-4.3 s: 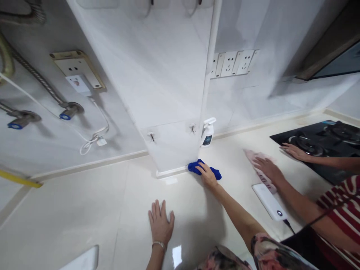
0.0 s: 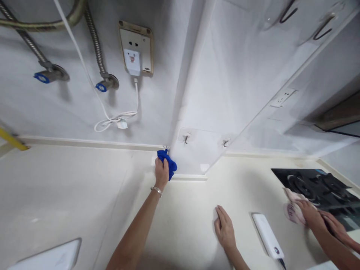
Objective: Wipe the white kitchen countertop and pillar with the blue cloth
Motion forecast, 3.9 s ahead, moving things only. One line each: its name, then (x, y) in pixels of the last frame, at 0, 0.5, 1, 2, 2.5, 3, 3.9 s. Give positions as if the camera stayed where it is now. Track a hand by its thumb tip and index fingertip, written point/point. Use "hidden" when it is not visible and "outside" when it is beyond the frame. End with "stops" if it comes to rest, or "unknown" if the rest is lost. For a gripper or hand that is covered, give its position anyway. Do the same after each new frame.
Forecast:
blue cloth: (168, 163) (171, 162) (164, 164) (163, 182) (146, 181) (164, 161) (163, 166)
left hand: (166, 159)/(167, 160) (165, 157)/(166, 153) (164, 154)/(164, 155) (163, 175)/(162, 172) (139, 170)/(143, 171) (159, 156)/(157, 154) (164, 154)/(164, 150)

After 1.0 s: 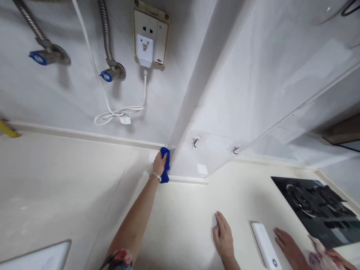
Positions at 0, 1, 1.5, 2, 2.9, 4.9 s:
blue cloth: (165, 164) (163, 183) (146, 180) (166, 161) (164, 165) (218, 160)
left hand: (167, 153)/(166, 154) (164, 176)/(162, 172) (139, 168)/(143, 170) (161, 154)/(159, 153) (166, 153)/(165, 149) (219, 147)/(219, 148)

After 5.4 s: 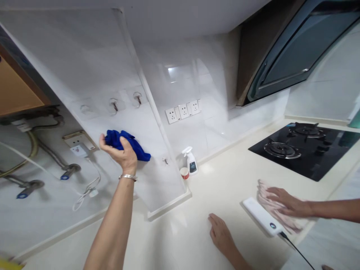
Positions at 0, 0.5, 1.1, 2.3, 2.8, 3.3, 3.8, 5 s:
blue cloth: (127, 144) (151, 141) (116, 142) (151, 134) (108, 143) (106, 158) (135, 186) hidden
left hand: (121, 141)/(103, 136) (160, 145)/(162, 139) (123, 140)/(125, 133) (156, 138)/(164, 135) (113, 140)/(113, 133) (87, 149)/(86, 144) (126, 176)/(129, 173) unknown

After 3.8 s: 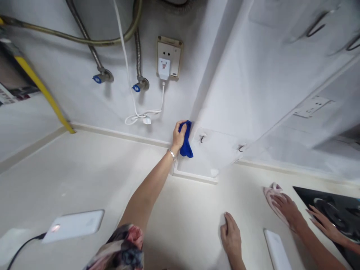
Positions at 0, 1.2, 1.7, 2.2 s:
blue cloth: (186, 140) hidden (164, 193) (184, 234)
right hand: (224, 224)/(225, 214) (225, 225)/(225, 215) (214, 221)/(215, 213) (204, 224)/(199, 226)

